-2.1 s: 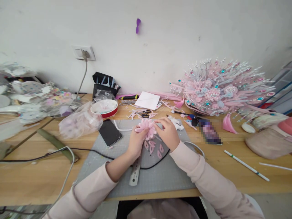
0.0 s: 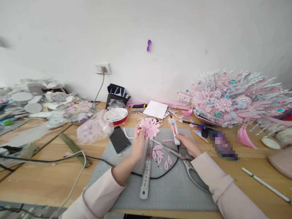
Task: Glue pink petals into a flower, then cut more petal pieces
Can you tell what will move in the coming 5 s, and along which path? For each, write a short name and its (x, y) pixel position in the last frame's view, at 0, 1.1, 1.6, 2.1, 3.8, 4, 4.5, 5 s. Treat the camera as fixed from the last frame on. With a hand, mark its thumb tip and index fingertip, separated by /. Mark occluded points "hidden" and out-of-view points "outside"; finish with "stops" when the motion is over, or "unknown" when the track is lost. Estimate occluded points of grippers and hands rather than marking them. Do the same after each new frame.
pink fabric flower: (150, 128) (150, 127) (150, 128) (152, 128) (158, 136) (161, 138) (164, 142) (165, 143)
white hot glue gun: (174, 130) (189, 130) (185, 132) (172, 140) (182, 133) stops
left hand: (144, 127)/(145, 128) (144, 127)/(144, 129) (146, 128)/(145, 128) (148, 130)/(148, 130) (156, 137)/(154, 136) (157, 139)/(155, 138) (161, 143)/(159, 143) (162, 143)/(161, 143)
right hand: (175, 136)/(175, 140) (183, 137)/(179, 131) (176, 137)/(176, 140) (172, 146)/(169, 145) (189, 133)/(187, 137) (190, 133)/(188, 133) (183, 132)/(184, 132) (171, 140)/(170, 140)

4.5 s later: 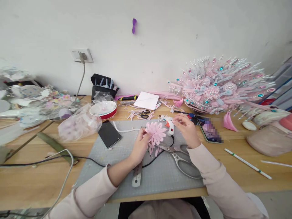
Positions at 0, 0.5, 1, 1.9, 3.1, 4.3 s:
right hand: (173, 121)/(174, 121) (162, 129)/(161, 130) (160, 129)/(160, 130) stops

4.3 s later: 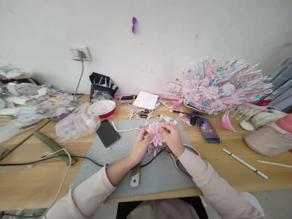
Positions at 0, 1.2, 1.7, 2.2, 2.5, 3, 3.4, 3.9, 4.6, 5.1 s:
pink fabric flower: (156, 134) (147, 123) (144, 123) (153, 134) (153, 133) stops
small pink petal: hidden (150, 143) (150, 143) (159, 129) (159, 129) (159, 128) (158, 129) (158, 128) (159, 128) hidden
left hand: (153, 134)/(151, 134) (143, 126)/(142, 125) (141, 125)/(138, 123) (152, 132)/(149, 130) (154, 135)/(149, 131) (153, 134)/(149, 131) (152, 134)/(149, 132) (152, 134)/(148, 131) (153, 134)/(149, 133) (155, 135)/(149, 133)
right hand: (159, 128)/(157, 129) (161, 127)/(160, 128) (151, 144)/(152, 145) (158, 130)/(156, 125) (158, 130)/(157, 128) (159, 130)/(159, 125) (159, 130)/(158, 130) (158, 130)/(157, 130) (161, 129)/(156, 132) (160, 127)/(159, 128)

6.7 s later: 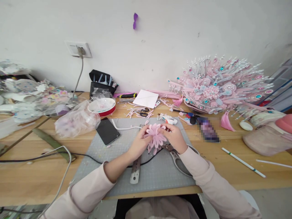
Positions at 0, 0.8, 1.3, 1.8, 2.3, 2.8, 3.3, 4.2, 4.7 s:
pink fabric flower: (156, 135) (155, 138) (147, 128) (144, 124) (140, 121) stops
white hot glue gun: (169, 120) (169, 120) (170, 121) (172, 120) (174, 117) (165, 123) (161, 125) (160, 125) (173, 116)
left hand: (154, 137)/(155, 131) (156, 133)/(153, 134) (147, 123)/(145, 123) (143, 121)/(142, 121) (138, 118)/(136, 119) (135, 118)/(133, 120) (136, 119)/(136, 120) (136, 120)/(136, 120) (138, 119)/(137, 119)
right hand: (158, 129)/(157, 127) (155, 131)/(156, 129) (167, 126)/(173, 132) unknown

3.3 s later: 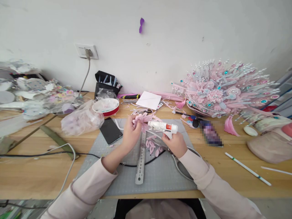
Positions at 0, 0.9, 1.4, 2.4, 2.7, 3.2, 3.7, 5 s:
pink fabric flower: (142, 120) (142, 120) (142, 122) (145, 124) (146, 126) (149, 128) (151, 131) (155, 135)
white hot glue gun: (164, 127) (163, 126) (176, 118) (174, 123) stops
small pink petal: hidden hidden (152, 145) (152, 145) (152, 147) (156, 140) (166, 130) (161, 131)
left hand: (139, 120)/(139, 121) (139, 121)/(138, 121) (141, 120)/(140, 120) (142, 122)/(142, 123) (144, 122)/(142, 124) (147, 124)/(146, 124) (150, 126)/(148, 128) (153, 131)/(151, 133)
right hand: (165, 134)/(163, 132) (163, 133)/(162, 128) (172, 121)/(169, 127) (153, 149)/(148, 142) (153, 147)/(151, 147) (159, 140)/(155, 140) (167, 128)/(167, 128) (163, 132)/(162, 132)

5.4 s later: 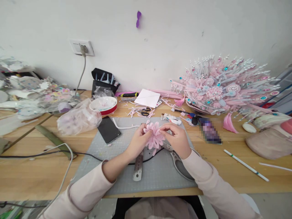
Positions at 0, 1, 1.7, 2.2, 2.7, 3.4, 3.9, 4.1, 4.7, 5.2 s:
pink fabric flower: (154, 135) (155, 136) (155, 136) (155, 136) (155, 136) (155, 136) (153, 130) (152, 129) (155, 134) (156, 133)
left hand: (153, 131)/(151, 132) (155, 132)/(152, 133) (156, 131)/(152, 131) (156, 131)/(153, 132) (155, 132)/(153, 132) (155, 132)/(154, 131) (151, 127)/(150, 126) (150, 126)/(148, 125) (156, 133)/(154, 131) (155, 131)/(153, 130)
right hand: (161, 130)/(160, 132) (162, 130)/(156, 133) (161, 131)/(155, 132) (160, 131)/(155, 132) (160, 131)/(156, 132) (160, 131)/(155, 133) (167, 126)/(165, 121) (163, 128)/(162, 125) (158, 131)/(158, 132) (168, 124)/(167, 127)

